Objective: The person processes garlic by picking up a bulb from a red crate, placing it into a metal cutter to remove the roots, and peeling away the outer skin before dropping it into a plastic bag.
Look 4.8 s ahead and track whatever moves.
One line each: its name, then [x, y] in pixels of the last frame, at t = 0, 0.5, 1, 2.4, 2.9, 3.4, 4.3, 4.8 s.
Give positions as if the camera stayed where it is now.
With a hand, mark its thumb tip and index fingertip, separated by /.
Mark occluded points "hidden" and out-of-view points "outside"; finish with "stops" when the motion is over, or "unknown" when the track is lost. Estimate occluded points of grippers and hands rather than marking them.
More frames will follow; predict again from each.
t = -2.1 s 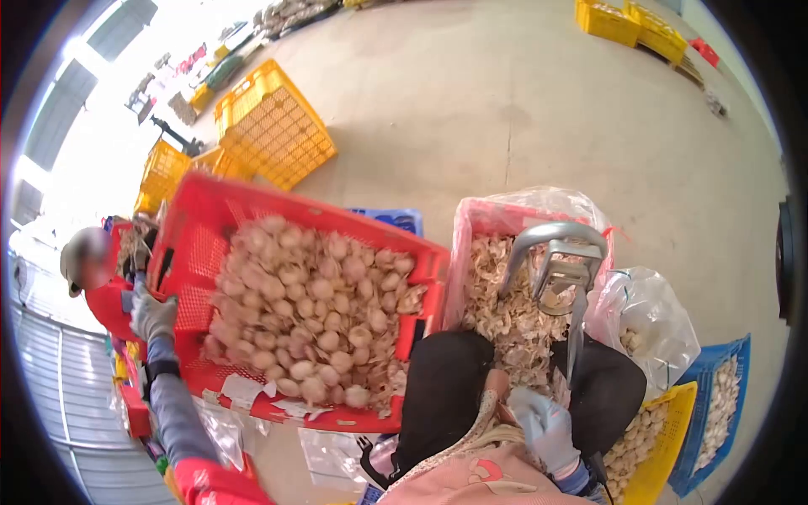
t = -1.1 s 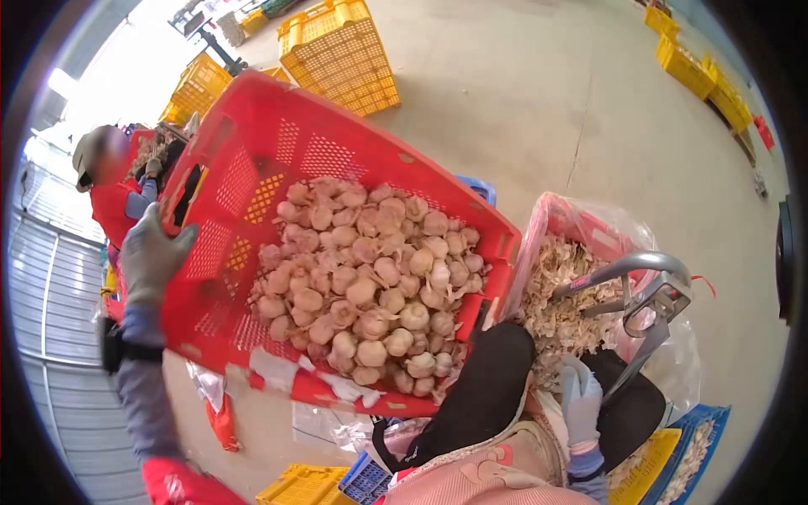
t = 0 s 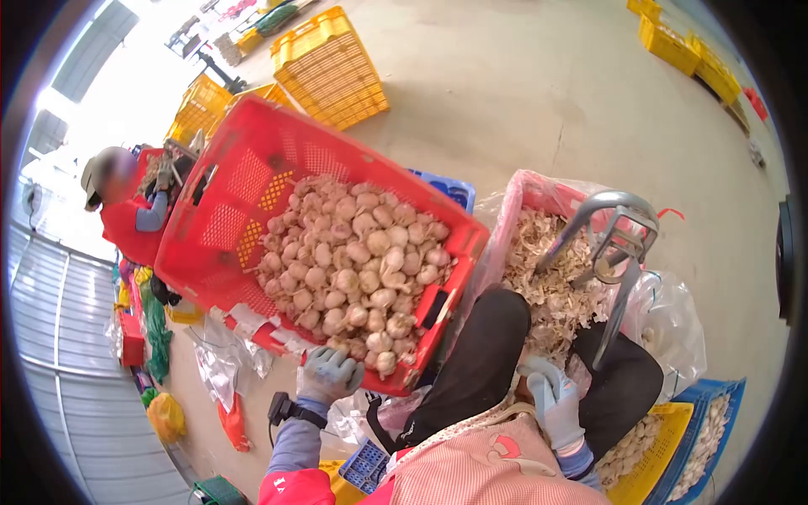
handful of garlic bulbs: hidden hidden hidden hidden [308, 255] [325, 286] [334, 286] [376, 293]
left hand: [360, 365]/[349, 372] [369, 272]/[367, 266] [379, 279]/[373, 266] [284, 221]/[282, 214] [315, 257]/[315, 243] [336, 283]/[327, 278] [341, 287]/[337, 275] [397, 300]/[388, 290]
right hand: [535, 376]/[531, 365] [554, 376]/[549, 363] [549, 381]/[544, 369] [531, 382]/[527, 373] [539, 392]/[535, 381] [519, 396]/[516, 384] [529, 401]/[527, 390] [540, 410]/[542, 396]

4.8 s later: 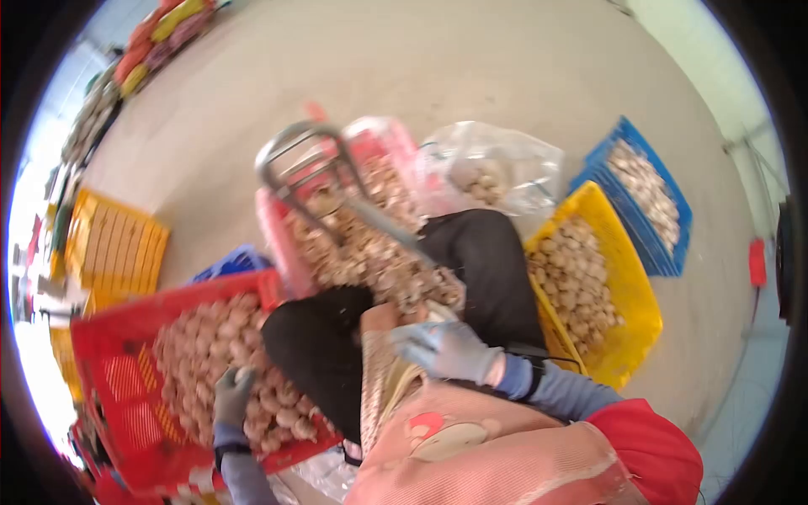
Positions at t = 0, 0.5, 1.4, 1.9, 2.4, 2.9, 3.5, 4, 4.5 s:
metal lever garlic cutter: [318, 179] [318, 179] [318, 179] [318, 179] [313, 183] [296, 172] [301, 175] [312, 180] [306, 183]
handful of garlic bulbs: [240, 381] [609, 269] hidden hidden hidden hidden hidden hidden hidden
pinkish garlic bulb: hidden hidden [283, 396] [340, 348] [338, 268] [335, 232] [335, 230] [338, 247] [391, 291]
left hand: [253, 373]/[248, 371] [583, 320]/[570, 239] [297, 400]/[277, 382] [366, 369]/[326, 322] [357, 280]/[331, 252] [356, 236]/[331, 220] [353, 235]/[330, 223] [351, 251]/[341, 235] [369, 312]/[378, 307]
right hand: [401, 352]/[398, 338] [429, 341]/[423, 331] [392, 367]/[387, 356] [350, 353]/[342, 334] [383, 253]/[395, 235] [390, 259]/[394, 258] [388, 264]/[401, 241] [380, 245]/[395, 224] [396, 276]/[380, 283]

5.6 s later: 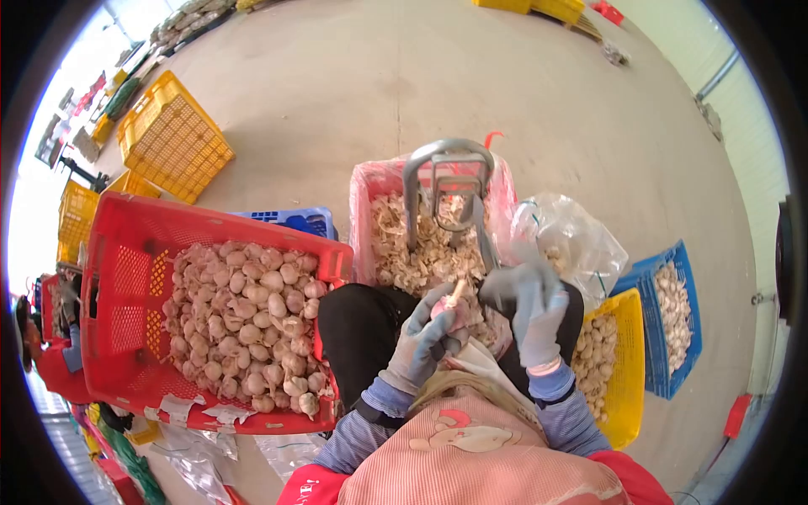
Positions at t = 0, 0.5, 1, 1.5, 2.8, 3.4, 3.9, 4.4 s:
pinkish garlic bulb: [449, 312] [440, 257] [470, 315] [477, 322] hidden hidden hidden hidden
white garlic bulb: hidden hidden hidden hidden [290, 366] [370, 314] [449, 248] [456, 248]
left hand: [445, 313]/[448, 288] [438, 265]/[428, 240] [462, 325]/[470, 284] [465, 329]/[464, 313] [300, 375]/[285, 354] [379, 335]/[361, 284] [458, 258]/[444, 235] [459, 255]/[455, 244]
right hand: [520, 271]/[511, 255] [500, 266]/[492, 274] [486, 305]/[474, 296] [496, 319]/[473, 315] [537, 275]/[528, 261] [481, 284]/[488, 280] [488, 293]/[486, 289] [494, 291]/[497, 282]

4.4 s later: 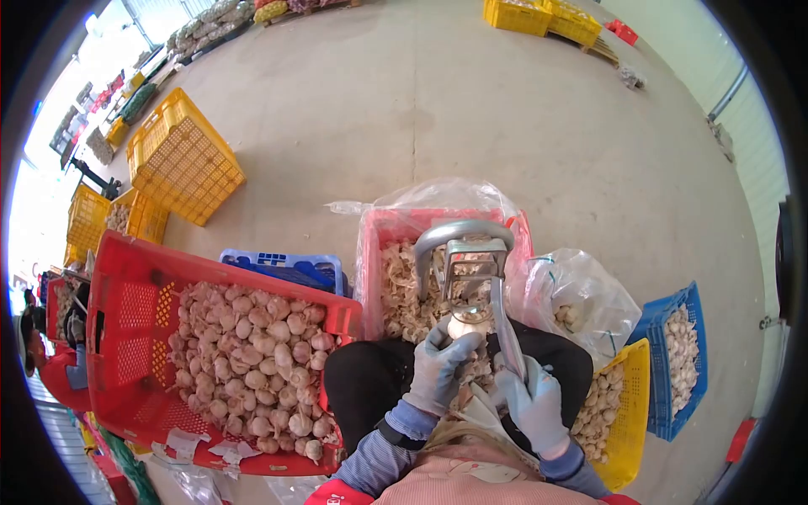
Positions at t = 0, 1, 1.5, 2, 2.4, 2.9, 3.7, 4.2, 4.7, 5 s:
metal lever garlic cutter: [470, 270] [469, 269] [469, 269] [470, 266] [464, 263] [486, 285] [465, 262] [468, 273] stops
white garlic bulb: [468, 327] [492, 378] [450, 371] [451, 323] [458, 326] [436, 335] hidden hidden hidden hidden
left hand: [471, 336]/[467, 321] [475, 444]/[474, 416] [462, 388]/[448, 342] [460, 333]/[449, 307] [458, 336]/[459, 314] [446, 344]/[434, 316] [399, 348]/[394, 321] [303, 392]/[300, 379] [373, 364]/[354, 345] [389, 339]/[368, 320]
right hand: [503, 377]/[507, 364] [506, 365]/[479, 384] [523, 341]/[524, 326] [486, 351]/[496, 345] [482, 349]/[497, 337] [511, 371]/[499, 375] [484, 344]/[498, 333] [527, 362]/[532, 338] [556, 304]/[555, 301] [543, 298]/[545, 298]

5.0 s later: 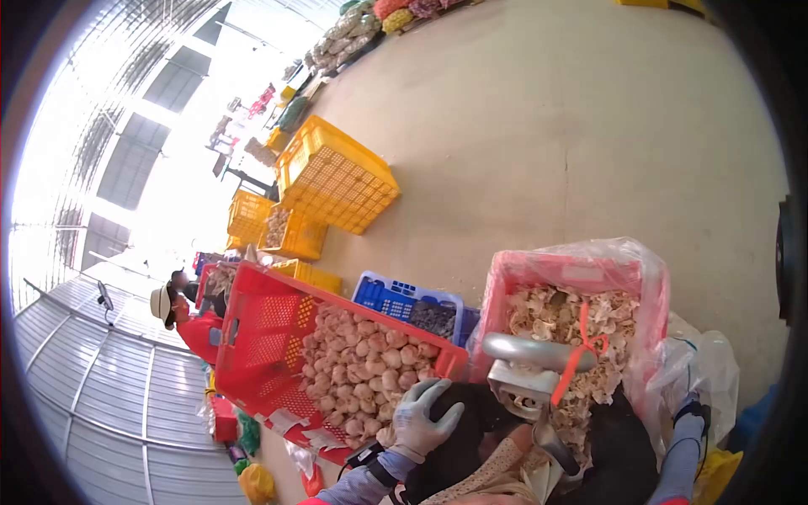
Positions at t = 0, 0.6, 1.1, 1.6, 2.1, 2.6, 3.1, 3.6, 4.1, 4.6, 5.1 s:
left hand: [459, 406]/[447, 383] [441, 420]/[430, 399] outside [439, 499]/outside [468, 502]/[492, 480] outside/[496, 498] outside [501, 482]/[517, 491] outside/[518, 497] [490, 500]/[504, 500] outside/[502, 499]
right hand: [672, 371]/[676, 371] outside outside outside outside/[479, 504] outside/[492, 501] outside outside/[511, 502] outside/[513, 504] outside outside

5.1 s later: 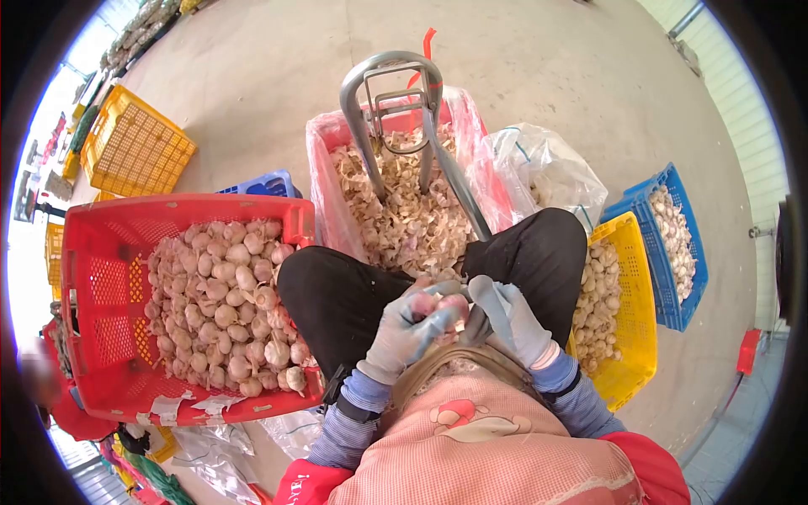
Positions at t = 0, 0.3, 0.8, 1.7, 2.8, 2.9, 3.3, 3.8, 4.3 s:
pinkish garlic bulb: [448, 312] [441, 302] [435, 289] [447, 269] [505, 305] [500, 306] [490, 306] [562, 184] hidden
left hand: [450, 312]/[448, 285] [456, 322]/[435, 277] [445, 313]/[427, 272] [474, 282]/[469, 268] [446, 273]/[450, 275] [455, 282]/[458, 282] [466, 295]/[468, 293] [425, 280]/[421, 261] [377, 282]/[371, 266]
right hand: [476, 284]/[466, 313] [465, 286]/[452, 295] [456, 281]/[444, 289] [476, 248]/[449, 279] [503, 321]/[480, 289] [489, 329]/[483, 271] [518, 311]/[470, 274] [593, 191]/[610, 179] [609, 174]/[607, 175]

